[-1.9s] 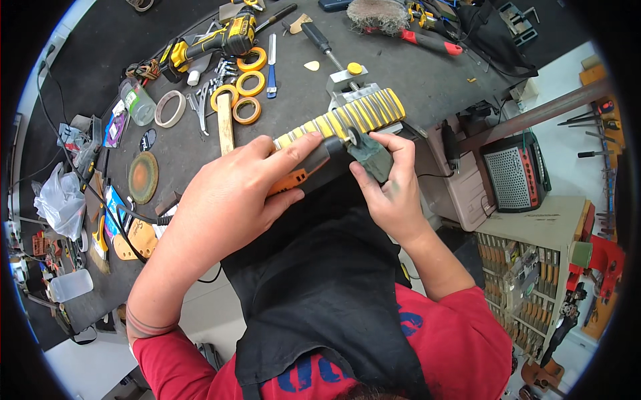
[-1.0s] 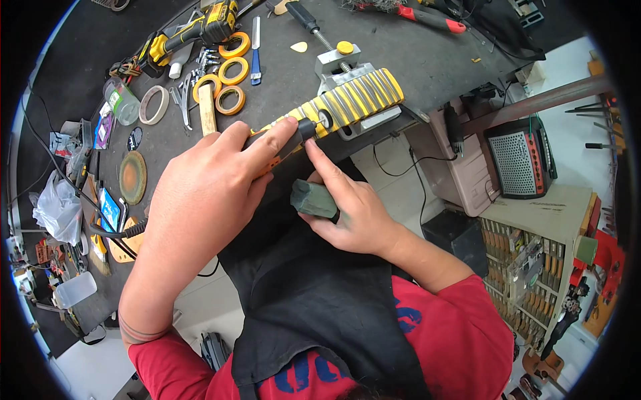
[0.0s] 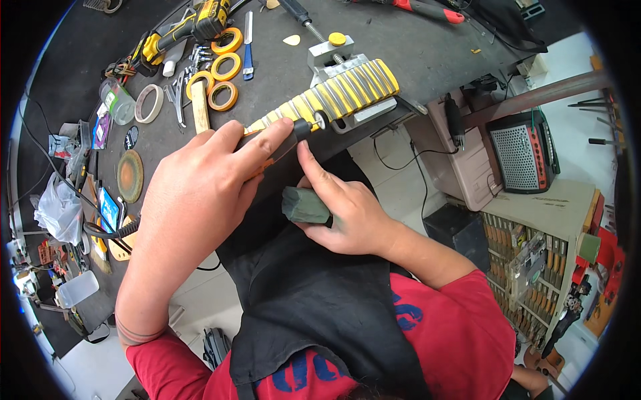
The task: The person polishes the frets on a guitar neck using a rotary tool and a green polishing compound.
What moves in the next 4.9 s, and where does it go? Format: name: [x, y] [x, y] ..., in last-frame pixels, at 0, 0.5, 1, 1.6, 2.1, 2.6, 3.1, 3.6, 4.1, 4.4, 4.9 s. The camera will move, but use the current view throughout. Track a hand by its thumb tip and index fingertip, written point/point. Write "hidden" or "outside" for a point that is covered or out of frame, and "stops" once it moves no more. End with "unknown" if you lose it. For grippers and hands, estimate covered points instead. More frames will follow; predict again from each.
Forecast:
orange and black rotary tool: [272, 156] [261, 138] [279, 149] [278, 150] [272, 138] [256, 123] [270, 156] [226, 151] [246, 156] [252, 152] [255, 154]
green polishing compound block: [306, 206] [294, 199] [307, 206] [303, 205] [298, 196] [290, 177] [308, 212] [336, 156] [331, 161] [294, 196] [292, 198]
left hand: [249, 171]/[286, 121] [243, 160]/[270, 106] [265, 172]/[287, 120] [262, 172]/[283, 121] [262, 159]/[276, 107] [253, 139]/[265, 88] [260, 174]/[272, 125] [247, 185]/[231, 122] [249, 179]/[256, 119] [250, 170]/[264, 114] [251, 173]/[269, 119]
right hand: [300, 226]/[299, 138] [292, 220]/[288, 128] [305, 226]/[300, 141] [302, 224]/[295, 138] [294, 218]/[289, 126] [282, 200]/[281, 105] [306, 234]/[293, 148] [316, 171]/[335, 131] [308, 177]/[328, 135] [292, 215]/[281, 141] [296, 220]/[280, 141]

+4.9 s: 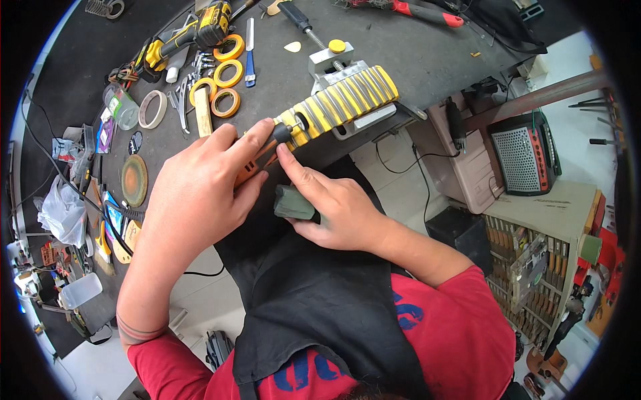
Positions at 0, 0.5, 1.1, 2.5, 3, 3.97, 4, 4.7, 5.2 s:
orange and black rotary tool: [257, 160] [261, 169] [255, 155] [248, 144] [245, 166] [253, 178] [251, 176] [240, 156] [245, 162]
green polishing compound block: [294, 203] [299, 213] [291, 207] [285, 192] [287, 215] [290, 226] [289, 225] [278, 205] [284, 212]
left hand: [254, 179]/[271, 126] [255, 186]/[274, 132] [248, 173]/[263, 121] [245, 162]/[259, 110] [240, 186]/[259, 130] [244, 196]/[267, 141] [243, 194]/[265, 139] [233, 174]/[249, 120] [237, 180]/[255, 126]
right hand: [298, 224]/[282, 147] [297, 230]/[284, 152] [286, 224]/[276, 136] [282, 215]/[273, 125] [291, 235]/[270, 151] [294, 244]/[275, 159] [293, 242]/[274, 157] [278, 228]/[264, 136] [284, 234]/[269, 144]

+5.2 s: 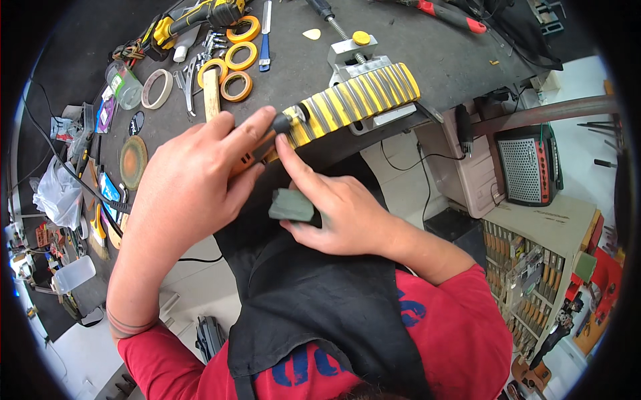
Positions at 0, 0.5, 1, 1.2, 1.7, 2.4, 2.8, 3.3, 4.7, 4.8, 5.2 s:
orange and black rotary tool: [255, 151] [249, 138] [269, 175] [266, 179] [250, 169] [257, 178] [242, 152] [241, 149] [227, 151] [230, 166] [234, 177]
green polishing compound block: [291, 205] [284, 189] [311, 228] [348, 184] [321, 187] [294, 220] [283, 197] [282, 195] [295, 188] [317, 170] [315, 180]
left hand: [245, 170]/[269, 113] [240, 155]/[259, 101] [256, 193]/[284, 138] [258, 201]/[283, 143] [245, 187]/[259, 132] [244, 195]/[268, 145] [231, 170]/[250, 118] [229, 168]/[249, 115] [223, 171]/[237, 112] [228, 185]/[241, 120] [231, 196]/[242, 138]
right hand: [289, 227]/[282, 133] [279, 212]/[277, 115] [309, 243]/[298, 163] [325, 199]/[342, 157] [304, 202]/[313, 156] [295, 234]/[278, 158] [278, 217]/[265, 130] [278, 215]/[265, 128] [283, 204]/[286, 138] [292, 185]/[313, 136] [293, 194]/[306, 153]

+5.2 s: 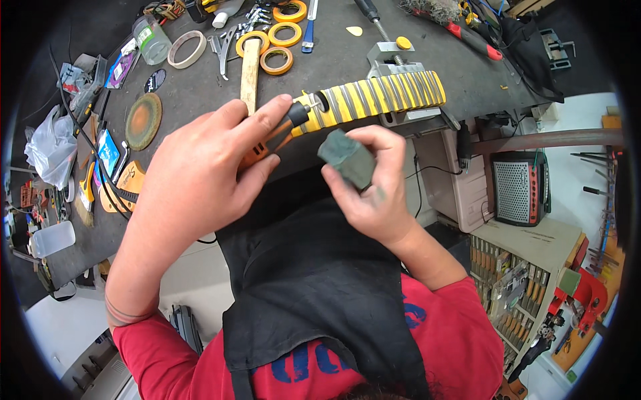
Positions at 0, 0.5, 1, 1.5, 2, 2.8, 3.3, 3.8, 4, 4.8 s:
orange and black rotary tool: [268, 141] [273, 147] [276, 153] [270, 135] [264, 117] [276, 153] [270, 169] [259, 152] [263, 160] [250, 129]
green polishing compound block: [347, 159] [303, 193] [306, 203] [301, 191] [297, 173] [312, 205] [344, 156] [297, 195] [298, 204] [286, 181]
left hand: [259, 162]/[288, 103] [259, 163]/[288, 113] [260, 172]/[292, 124] [255, 154]/[285, 104] [247, 134]/[276, 87] [258, 172]/[289, 123] [257, 189]/[284, 133] [244, 171]/[272, 118] [247, 178]/[275, 127] [235, 146]/[263, 98]
right hand: [319, 173]/[346, 130] [301, 210]/[300, 130] [305, 221]/[303, 140] [297, 211]/[298, 123] [291, 194]/[292, 103] [309, 223]/[306, 142] [318, 168]/[349, 136] [291, 211]/[286, 136] [298, 221]/[288, 148] [280, 202]/[282, 112]

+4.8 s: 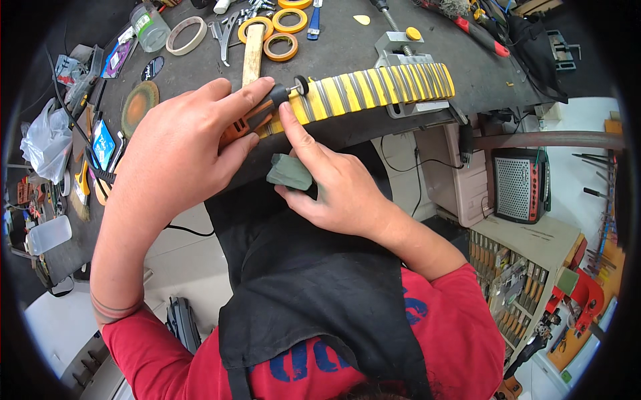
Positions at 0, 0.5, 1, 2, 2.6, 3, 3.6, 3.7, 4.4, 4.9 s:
orange and black rotary tool: [252, 117] [252, 114] [268, 151] [243, 145] [244, 153] [234, 126] [235, 121] [237, 124] [249, 156] [235, 120]
green polishing compound block: [289, 172] [289, 170] [303, 207] [281, 188] [283, 197] [273, 178] [273, 176] [274, 180] [288, 207] [273, 176]
left hand: [236, 135]/[267, 84] [235, 130]/[266, 80] [250, 169]/[281, 119] [230, 164]/[255, 110] [231, 171]/[259, 118] [221, 146]/[245, 92] [220, 141]/[252, 82] [221, 142]/[254, 82] [232, 178]/[269, 115] [216, 139]/[244, 86]
right hand: [282, 193]/[286, 99] [282, 192]/[286, 95] [299, 220]/[302, 137] [274, 206]/[270, 126] [281, 212]/[271, 133] [270, 202]/[264, 108] [268, 200]/[263, 103] [270, 203]/[265, 105] [289, 226]/[276, 143] [270, 201]/[265, 111]

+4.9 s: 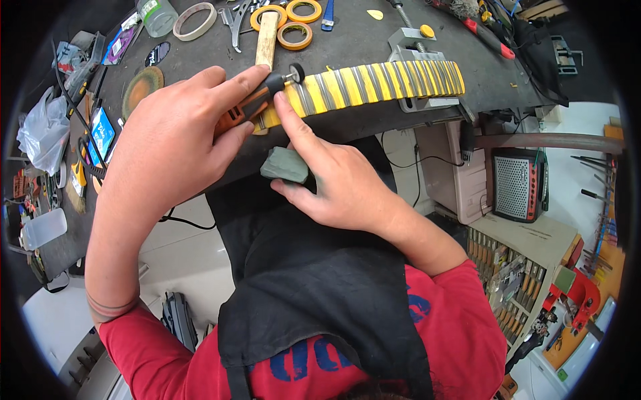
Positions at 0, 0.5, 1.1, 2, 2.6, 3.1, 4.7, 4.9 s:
orange and black rotary tool: [247, 106] [245, 155] [226, 122] [240, 147] [227, 116] [225, 107] [218, 111] [201, 129]
green polishing compound block: [284, 166] [332, 144] [273, 171] [273, 199] [264, 173] [262, 165] [255, 166] [283, 160]
left hand: [227, 125]/[259, 72] [232, 178]/[263, 100] [220, 144]/[244, 86] [224, 164]/[255, 112] [215, 135]/[241, 84] [211, 124]/[241, 77] [210, 128]/[236, 77] [196, 154]/[221, 86]
right hand: [279, 191]/[280, 98] [307, 155]/[342, 120] [263, 189]/[274, 107] [270, 213]/[275, 131] [257, 195]/[265, 101] [253, 187]/[263, 91] [247, 191]/[258, 96] [265, 175]/[285, 120]

